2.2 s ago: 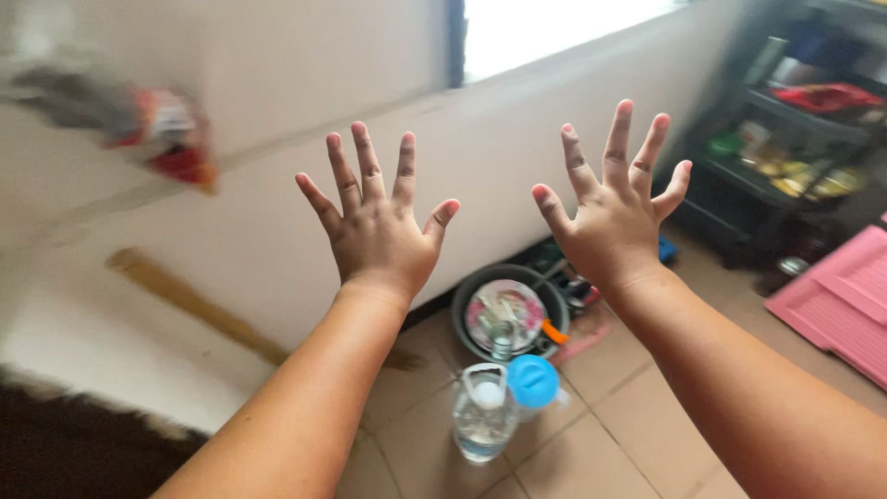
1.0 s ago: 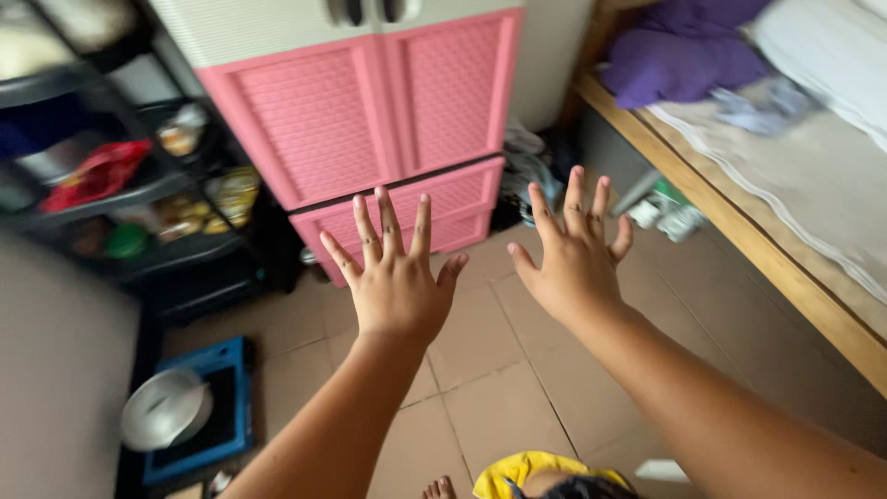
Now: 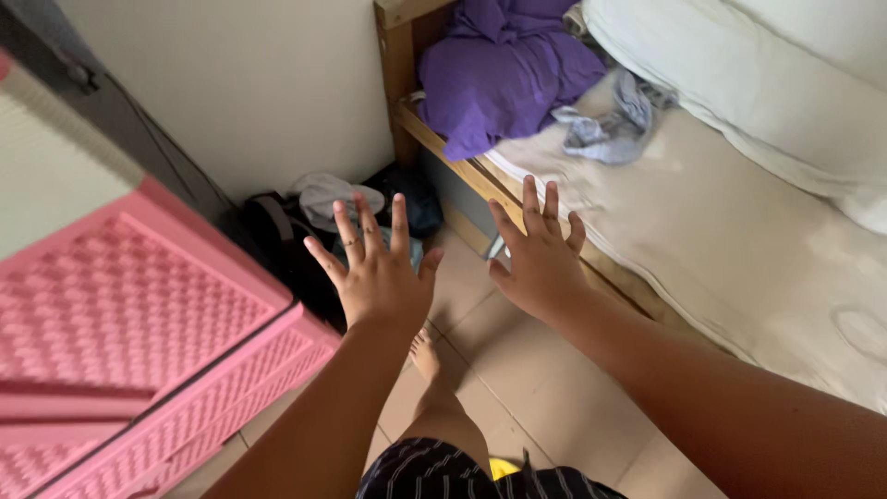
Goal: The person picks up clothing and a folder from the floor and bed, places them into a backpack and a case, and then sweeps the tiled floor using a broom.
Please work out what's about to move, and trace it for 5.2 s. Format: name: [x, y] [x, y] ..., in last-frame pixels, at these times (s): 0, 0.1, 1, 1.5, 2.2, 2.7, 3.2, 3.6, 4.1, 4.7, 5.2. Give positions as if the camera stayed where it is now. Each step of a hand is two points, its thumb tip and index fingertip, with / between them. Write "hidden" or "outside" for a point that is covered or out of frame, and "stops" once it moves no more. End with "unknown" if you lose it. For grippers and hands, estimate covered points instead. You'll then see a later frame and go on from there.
white cloth: [330, 197] [330, 197] [330, 197] [330, 197] [362, 109] [351, 110] [422, 70] [523, 3] [693, 37] outside outside
dark blue fabric bag: [406, 197] [406, 197] [406, 197] [406, 197] [449, 122] [435, 140] [476, 84] [580, 61] [749, 111] [765, 77] [765, 77]
left hand: [437, 248]/[395, 194] [415, 218]/[377, 167] [399, 96]/[373, 70] [388, 103]/[371, 73] [364, 137]/[355, 132] [343, 131]/[336, 142] [409, 102]/[410, 120] [506, 50]/[505, 74] [678, 49]/[655, 70] [667, 96]/[652, 70] [438, 91]/[418, 64]
right hand: [495, 267]/[494, 203] [478, 237]/[476, 176] [462, 115]/[447, 91] [437, 125]/[437, 112] [421, 154]/[434, 143] [436, 129]/[445, 129] [496, 78]/[502, 87] [607, 64]/[612, 73] [775, 112]/[784, 130] [719, 128]/[776, 111] [518, 101]/[517, 79]

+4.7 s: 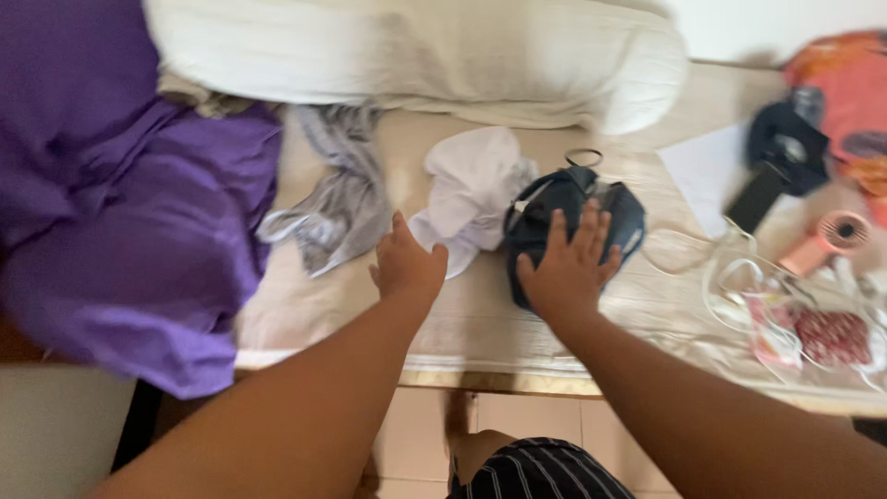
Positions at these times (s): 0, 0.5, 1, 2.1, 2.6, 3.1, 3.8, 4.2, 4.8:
light blue bag: [215, 486] [215, 486] [182, 494] outside [269, 362] [208, 341] [295, 50] [353, 49] outside
black and gray backpack: outside outside outside outside outside outside outside [99, 59] outside
left hand: [440, 251]/[395, 218] [154, 486]/[76, 480] outside outside outside outside unknown
right hand: [520, 263]/[558, 217] [280, 392]/[249, 364] outside/[193, 475] outside [265, 392]/[246, 398] [92, 346]/[70, 358] outside outside outside

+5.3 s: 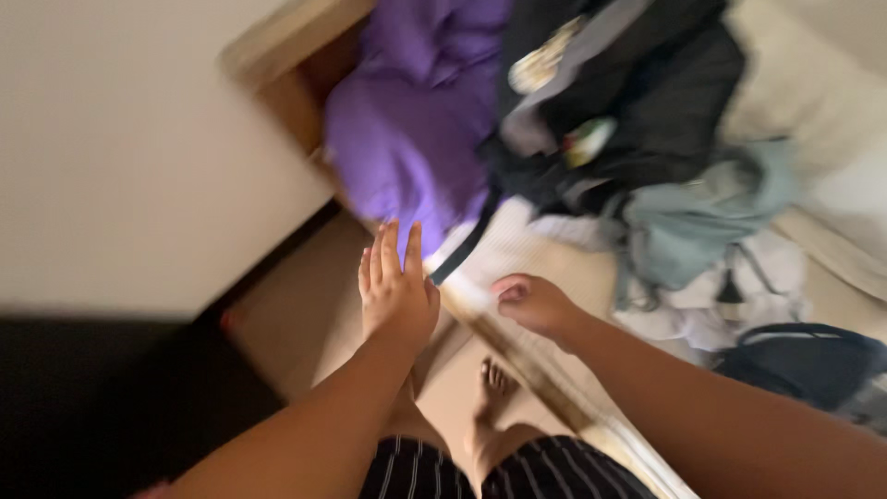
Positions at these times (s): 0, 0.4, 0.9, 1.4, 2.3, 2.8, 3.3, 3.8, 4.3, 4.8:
gray plastic folder case: [380, 360] [380, 360] [380, 360] [378, 260] [325, 286] [330, 326] [326, 318] [352, 332] [363, 342] [333, 295]
left hand: [428, 281]/[412, 221] [378, 300]/[349, 260] [339, 328]/[312, 299] [326, 335]/[298, 309] [322, 352]/[345, 365] [347, 403]/[358, 395] [331, 397]/[330, 393] [345, 418]/[344, 415] [340, 389]/[339, 388] [319, 330]/[318, 330]
right hand: [500, 306]/[493, 290] [446, 297]/[453, 271] [456, 265]/[480, 239] [441, 267]/[462, 250] [337, 338]/[340, 316] [347, 408]/[349, 374] [402, 322]/[416, 320] [437, 362]/[438, 360] [417, 357]/[417, 355] [393, 316]/[395, 320]

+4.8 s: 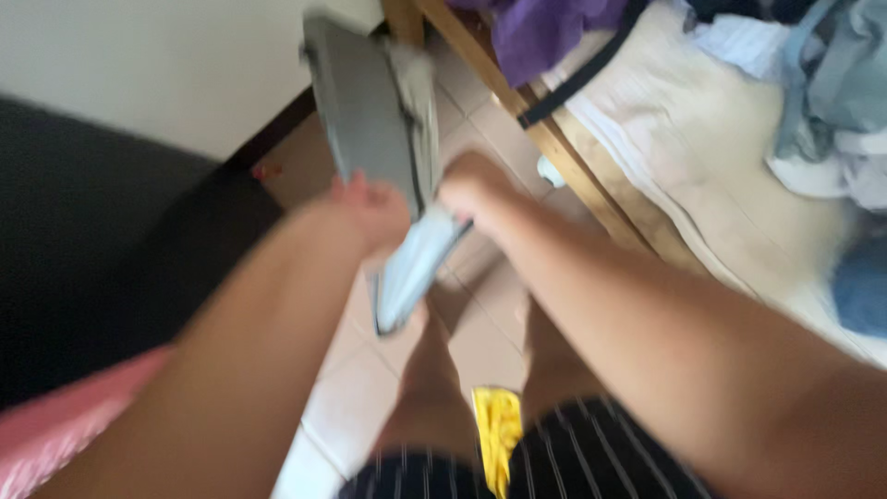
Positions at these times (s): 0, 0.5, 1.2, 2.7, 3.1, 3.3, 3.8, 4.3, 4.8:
gray plastic folder case: [381, 152] [534, 107] [729, 150] [742, 213] [776, 203] [791, 207] [786, 207] [750, 195] [810, 155]
left hand: [356, 192]/[355, 191] [592, 145]/[577, 129] [697, 218]/[677, 239] [694, 133]/[653, 132] [730, 120]/[686, 118] [722, 136]/[684, 121] [690, 148]/[669, 169] [691, 102]/[676, 132] outside/[675, 38]
right hand: [450, 196]/[451, 203] [674, 162]/[665, 153] outside/[876, 212] [748, 233]/[751, 217] [761, 226]/[762, 212] [766, 230]/[773, 213] [797, 241]/[827, 235] [806, 305]/[782, 324] [872, 299]/[823, 312]

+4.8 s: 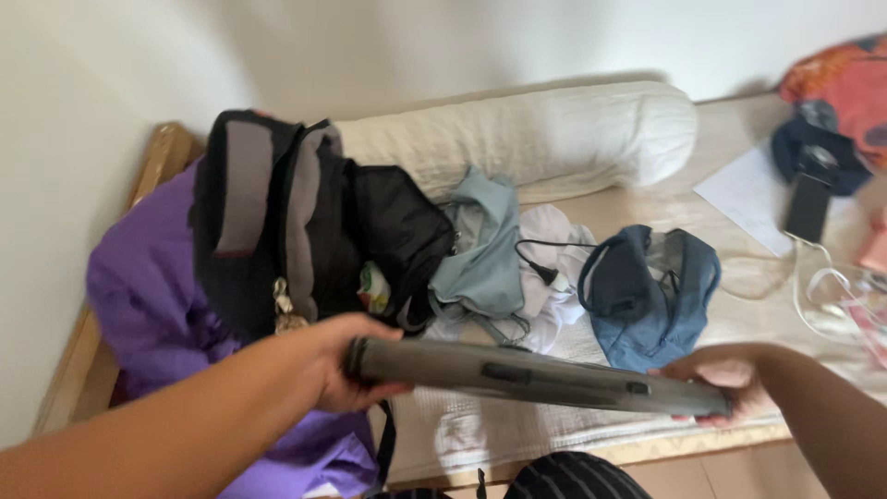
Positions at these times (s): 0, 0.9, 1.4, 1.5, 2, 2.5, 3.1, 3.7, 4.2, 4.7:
gray plastic folder case: [538, 377] [155, 290] [207, 259] [208, 263] [150, 266] hidden hidden hidden hidden hidden
left hand: [400, 333]/[407, 358] [35, 93]/[55, 133] [249, 239]/[259, 246] [258, 252]/[248, 234] [329, 414]/[351, 351] outside outside unknown
right hand: [656, 367]/[652, 394] [303, 380]/[285, 408] [279, 299]/[278, 326] [285, 310]/[288, 333] [352, 376]/[359, 358] outside outside unknown

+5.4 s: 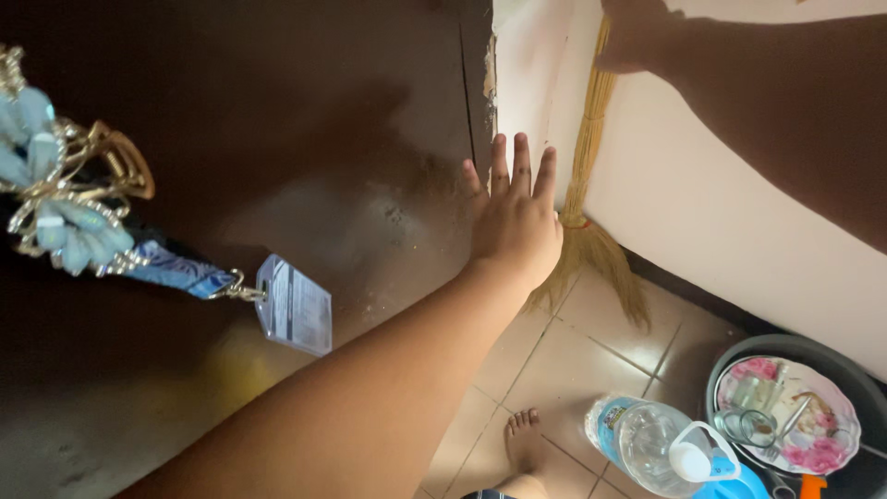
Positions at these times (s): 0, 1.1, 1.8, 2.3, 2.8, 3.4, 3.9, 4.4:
straw broom: [585, 180] [579, 329] outside outside outside outside outside outside
left hand: [551, 216]/[546, 149] [587, 341]/[588, 274] outside outside outside outside outside outside
right hand: [598, 68]/[606, 24] [558, 383]/[559, 348] outside outside outside outside outside outside

